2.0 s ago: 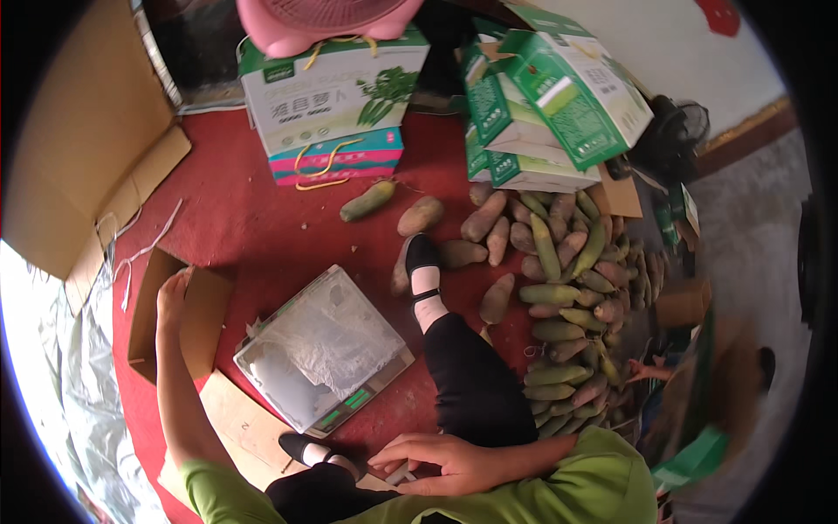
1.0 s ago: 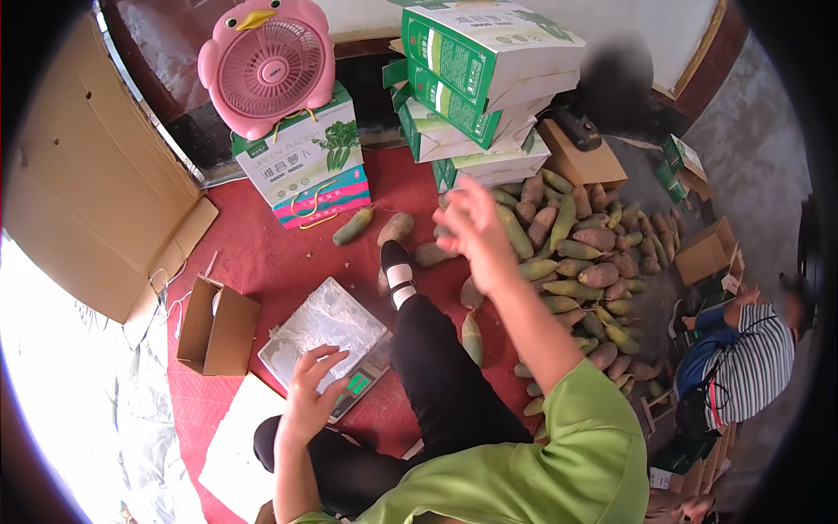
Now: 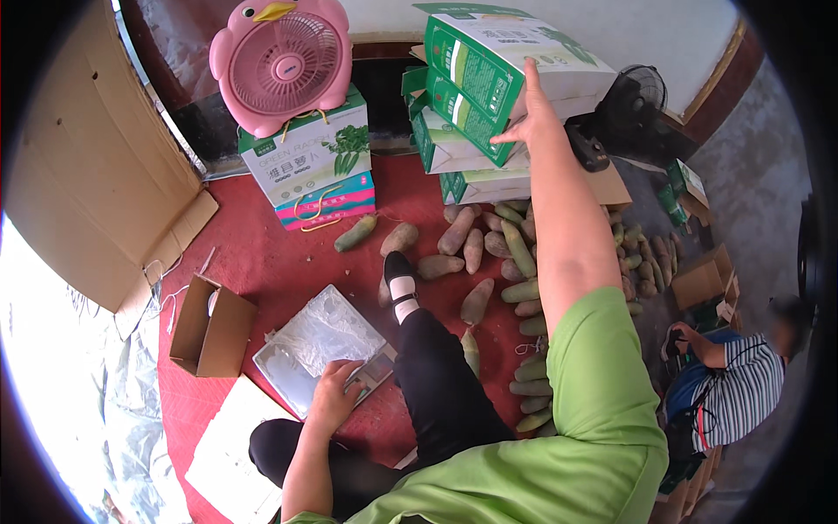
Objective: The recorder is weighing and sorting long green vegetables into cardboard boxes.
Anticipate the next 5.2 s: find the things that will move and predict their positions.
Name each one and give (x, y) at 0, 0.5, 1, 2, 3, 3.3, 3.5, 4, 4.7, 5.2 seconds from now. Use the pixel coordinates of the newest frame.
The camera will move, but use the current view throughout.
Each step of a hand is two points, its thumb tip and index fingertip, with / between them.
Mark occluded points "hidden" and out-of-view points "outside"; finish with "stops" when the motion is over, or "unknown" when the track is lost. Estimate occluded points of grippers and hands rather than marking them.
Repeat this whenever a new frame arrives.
green and white cardboard gift box: (513, 59) (513, 59) (435, 140) (256, 322) (282, 350) (289, 346) (289, 346) (288, 346) (282, 353) (277, 359)
green radish: (470, 350) (470, 350) (470, 350) (470, 350) (470, 350) (470, 350) (470, 350) (465, 353) (442, 308) (262, 358)
left hand: (363, 386)/(360, 363) (358, 386)/(353, 364) (298, 371)/(279, 341) (232, 419)/(230, 405) (290, 395)/(291, 378) (277, 401)/(275, 394) (279, 404)/(277, 399) (281, 416)/(282, 402) stops
right hand: (526, 57)/(526, 99) (547, 91)/(534, 102) (583, 237)/(533, 212) (372, 248)/(372, 261) (333, 294)/(334, 266) (427, 302)/(429, 289) (457, 347)/(462, 335) (460, 362)/(481, 341) (455, 325)/(460, 296) (300, 346)/(266, 310)

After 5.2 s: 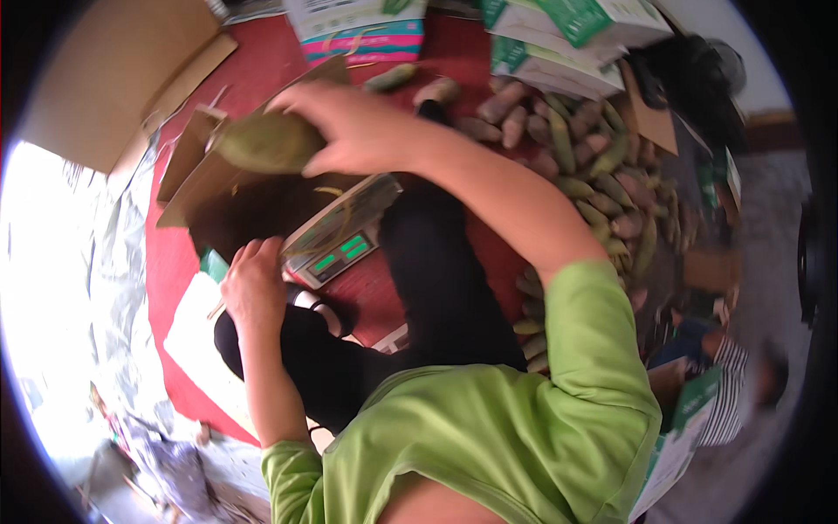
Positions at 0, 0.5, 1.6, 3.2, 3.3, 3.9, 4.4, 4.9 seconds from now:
green and white cardboard gift box: (281, 183) (293, 163) (307, 170) (278, 169) (276, 171) (297, 165) (308, 167) (313, 163)
green radish: hidden (530, 216) (530, 216) (294, 175) (289, 183) (328, 168) stops
left hand: (271, 257)/(278, 243) (276, 249)/(279, 237) (258, 252)/(259, 243) (277, 254)/(281, 243) stops
right hand: (318, 163)/(283, 110) (334, 180)/(326, 168) (512, 241)/(528, 239) (321, 176)/(330, 150) (306, 189)/(319, 162) (355, 107)/(350, 93) (510, 215)/(520, 215) (507, 204)/(533, 204)

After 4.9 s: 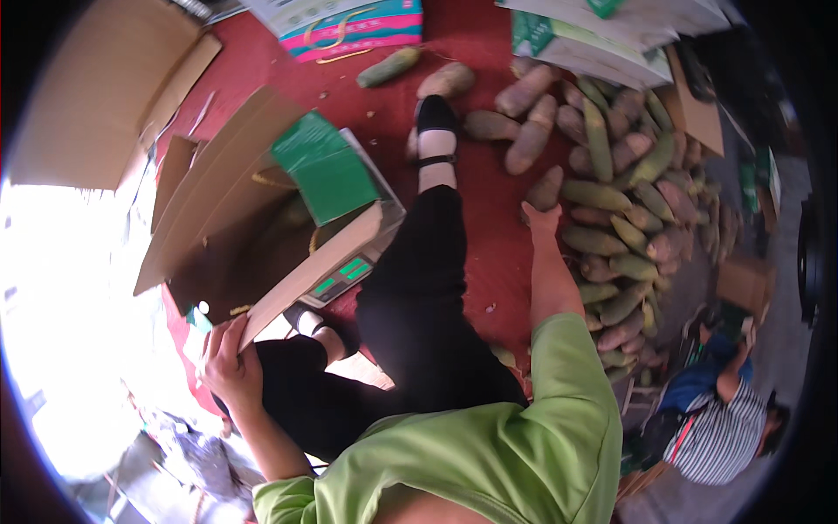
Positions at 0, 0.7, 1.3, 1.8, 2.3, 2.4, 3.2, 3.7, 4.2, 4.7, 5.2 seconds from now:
green and white cardboard gift box: (268, 216) (239, 253) (231, 265) (236, 221) (252, 232) (251, 226) (252, 224) (266, 236) (244, 251) (229, 261) (221, 264)
tapered reddish-brown radish: (543, 191) (524, 191) (265, 230) hidden hidden hidden hidden (285, 265) (285, 265) hidden hidden
long reddish-brown radish: (530, 134) (530, 134) (530, 134) (530, 134) (530, 134) (530, 134) (530, 134) (522, 138) (501, 152) (171, 249) (229, 295)
left hand: (242, 335)/(243, 316) (254, 333)/(250, 324) (264, 340)/(261, 328) (255, 330)/(253, 319) (245, 328)/(245, 315) (245, 328)/(245, 315) (242, 342)/(237, 326) (257, 345)/(243, 328) (263, 342)/(248, 327) (262, 327)/(253, 321) (251, 329)/(247, 325)
right hand: (523, 204)/(554, 202) (536, 210)/(536, 199) (270, 263)/(245, 202) (223, 291)/(225, 259) (425, 153)/(421, 137) (462, 187)/(462, 177) (511, 172)/(530, 166) (509, 151)/(526, 155) (504, 181)/(518, 170) (304, 222)/(279, 115) (232, 246)/(201, 218)

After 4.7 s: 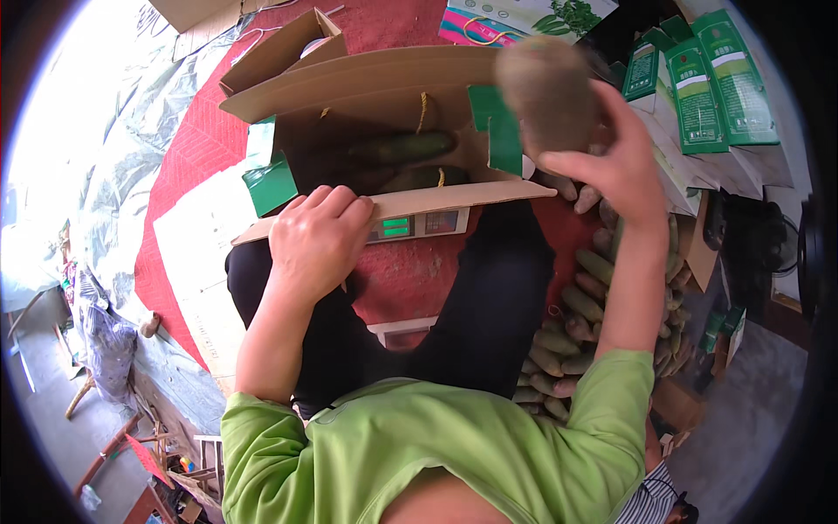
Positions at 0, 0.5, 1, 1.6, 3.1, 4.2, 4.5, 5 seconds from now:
green and white cardboard gift box: (386, 138) (380, 134) (419, 141) (427, 146) (381, 144) (379, 155) (357, 156) (345, 150)
long reddish-brown radish: (547, 94) (395, 161) hidden hidden hidden hidden hidden hidden
long curved green radish: hidden hidden (572, 348) (556, 342) (640, 139) (416, 156) stops
left hand: (368, 217)/(364, 205) (359, 211)/(358, 205) (349, 202)/(350, 189) (326, 190)/(324, 178) (376, 236)/(374, 220) (384, 218)/(379, 205) (389, 220)/(373, 212) (386, 225)/(379, 212)
right hand: (551, 157)/(562, 87) (375, 130)/(357, 87) (542, 239)/(546, 231) (522, 329)/(523, 319) (694, 222)/(725, 181) (507, 271)/(516, 254) (427, 230)/(432, 206) (443, 226)/(452, 201)

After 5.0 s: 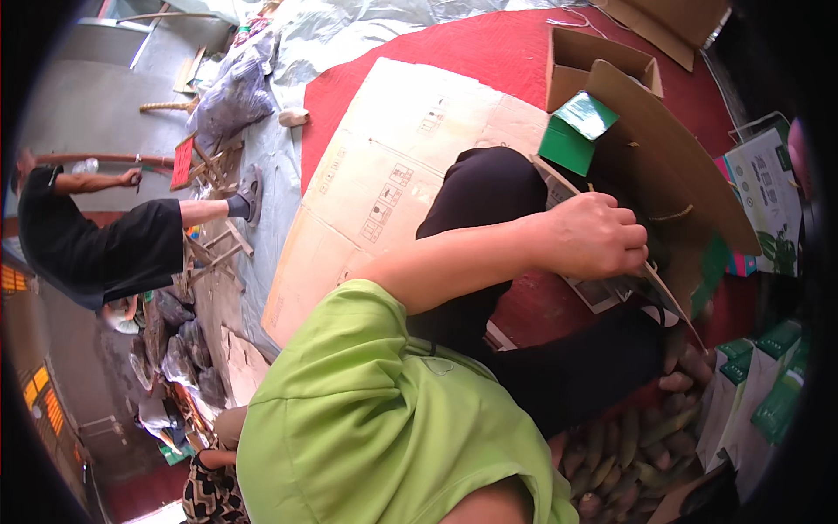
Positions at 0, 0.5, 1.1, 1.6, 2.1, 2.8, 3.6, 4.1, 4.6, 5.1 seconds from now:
green and white cardboard gift box: (642, 190) (643, 198) (649, 200) (647, 228) (668, 268) (668, 268) (668, 268) (678, 233) (674, 223) (670, 240)
stubby brown radish: hidden (671, 403) (671, 209) (623, 208) stops
green radish: hidden hidden hidden hidden hidden (531, 452) (528, 450) (584, 413) (752, 413) (680, 255)
left hand: (626, 265)/(632, 253) (607, 271)/(623, 259) (601, 272)/(624, 260) (620, 247)/(643, 238) (632, 224)/(647, 212) (619, 189)/(625, 183) (616, 213)/(625, 208) (618, 255)/(629, 244) (620, 255)/(631, 246) (625, 243)/(628, 233)
right hand: (589, 296)/(609, 287) (656, 393)/(680, 404) (667, 238)/(690, 171) (735, 276)/(759, 248) (590, 397)/(600, 392) (530, 411)/(543, 409) (525, 419)/(531, 415) (587, 410)/(608, 412) unknown

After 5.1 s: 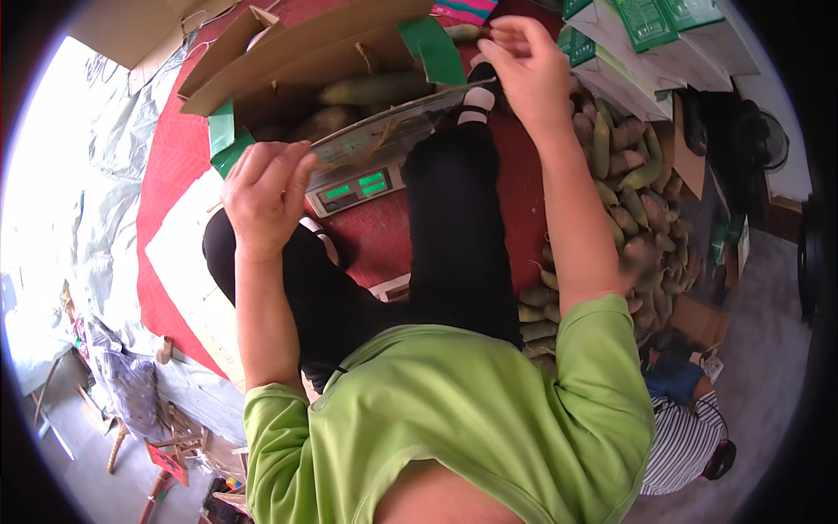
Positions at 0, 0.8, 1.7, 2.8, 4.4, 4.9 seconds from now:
green and white cardboard gift box: (340, 98) (340, 123) (340, 79) (159, 242) hidden hidden
left hand: (314, 157)/(304, 150) (283, 139)/(279, 135) (303, 151)/(294, 132) (177, 296)/(174, 297) (383, 159)/(393, 143) (380, 148)/(383, 136)
right hand: (483, 48)/(496, 25) (481, 256)/(484, 253) (505, 63)/(508, 48) (162, 100)/(165, 89) (545, 9)/outside outside

